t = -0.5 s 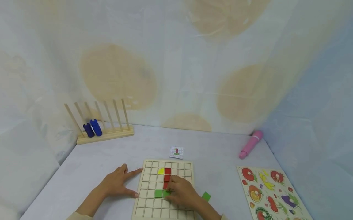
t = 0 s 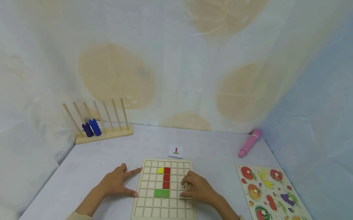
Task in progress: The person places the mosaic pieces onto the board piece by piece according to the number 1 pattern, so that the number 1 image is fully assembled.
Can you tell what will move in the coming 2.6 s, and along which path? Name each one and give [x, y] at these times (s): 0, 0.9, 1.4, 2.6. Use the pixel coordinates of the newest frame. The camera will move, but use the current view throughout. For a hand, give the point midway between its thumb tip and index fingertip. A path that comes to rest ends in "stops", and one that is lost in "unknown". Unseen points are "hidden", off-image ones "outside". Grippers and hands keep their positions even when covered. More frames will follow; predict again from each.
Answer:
green square mosaic tile: [206, 195] [206, 195] [206, 197] [183, 191]
right hand: [181, 191] [206, 193] [207, 196] [184, 192]

